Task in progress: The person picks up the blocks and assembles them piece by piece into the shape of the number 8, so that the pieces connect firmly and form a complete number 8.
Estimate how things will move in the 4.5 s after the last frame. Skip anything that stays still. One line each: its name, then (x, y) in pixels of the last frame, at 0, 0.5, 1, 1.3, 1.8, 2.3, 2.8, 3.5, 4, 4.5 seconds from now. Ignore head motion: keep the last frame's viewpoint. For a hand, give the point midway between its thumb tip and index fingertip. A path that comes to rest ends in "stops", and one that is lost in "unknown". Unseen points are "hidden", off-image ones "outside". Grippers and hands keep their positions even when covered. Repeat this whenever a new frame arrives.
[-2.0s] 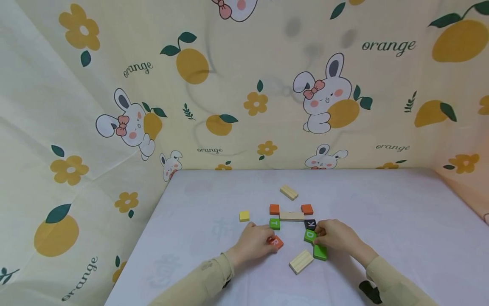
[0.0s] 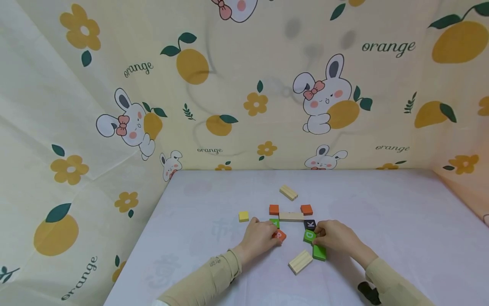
right hand: (318, 239) (318, 239) (318, 240) (317, 239) (306, 256) (315, 239) (316, 239) (315, 239) (305, 256) (306, 257)

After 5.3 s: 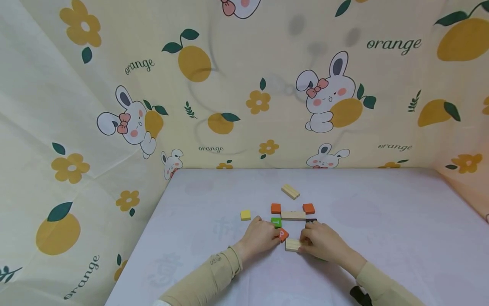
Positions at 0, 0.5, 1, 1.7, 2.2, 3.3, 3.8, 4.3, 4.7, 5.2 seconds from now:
green square block: (322, 253) (322, 253) (322, 253) (322, 253) (331, 245) (333, 226) (330, 220) (328, 214) (325, 210) (322, 205)
yellow square block: (245, 215) (245, 215) (245, 215) (245, 215) (245, 215) hidden (245, 214) (247, 214) (248, 211) (253, 203)
left hand: (281, 240) (282, 239) (282, 239) (281, 240) (281, 239) (267, 218) (253, 213) (250, 216) (252, 212) (256, 207)
right hand: (305, 247) (305, 245) (313, 246) (324, 254) (335, 247) (338, 228) (335, 221) (332, 215) (330, 211) (325, 206)

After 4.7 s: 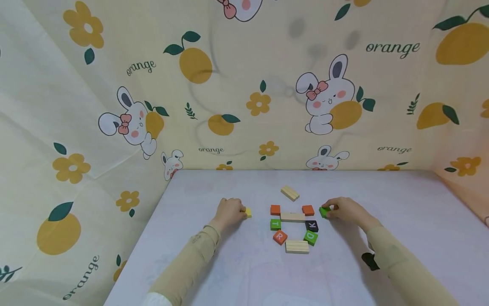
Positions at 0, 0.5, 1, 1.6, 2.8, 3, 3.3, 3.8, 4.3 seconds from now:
green square block: (325, 212) (321, 206) (315, 201) (313, 199) (309, 199) (308, 199) (306, 199) stops
yellow square block: (248, 212) (253, 204) (258, 200) (263, 198) (269, 197) (270, 197) stops
left hand: (251, 213) (256, 208) (260, 203) (264, 201) (270, 200) (271, 200) stops
right hand: (329, 212) (325, 208) (319, 203) (317, 200) (314, 199) (314, 199) (311, 199) stops

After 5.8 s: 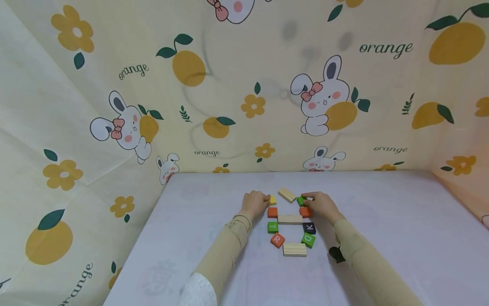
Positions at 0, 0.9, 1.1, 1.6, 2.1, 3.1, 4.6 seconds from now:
right hand: (307, 199) (308, 199) (308, 200) (307, 200) (306, 200) (306, 201) (297, 194)

